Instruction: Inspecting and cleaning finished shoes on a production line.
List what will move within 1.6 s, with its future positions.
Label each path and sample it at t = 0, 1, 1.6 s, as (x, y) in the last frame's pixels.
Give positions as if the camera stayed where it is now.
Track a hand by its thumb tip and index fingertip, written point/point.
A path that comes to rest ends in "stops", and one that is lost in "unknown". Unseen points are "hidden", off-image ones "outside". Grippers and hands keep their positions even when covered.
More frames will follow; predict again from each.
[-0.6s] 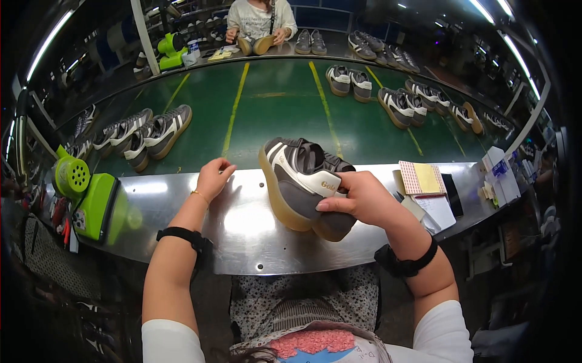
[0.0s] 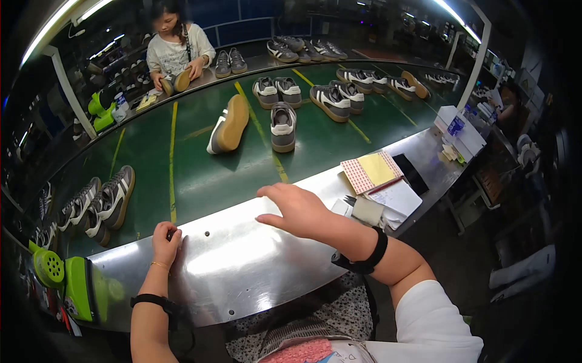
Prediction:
left hand: (177, 233)/(173, 231) (181, 141)/(167, 139) (194, 146)/(181, 134)
right hand: (261, 217)/(262, 193) (320, 264)/(324, 259) (319, 271)/(325, 267)

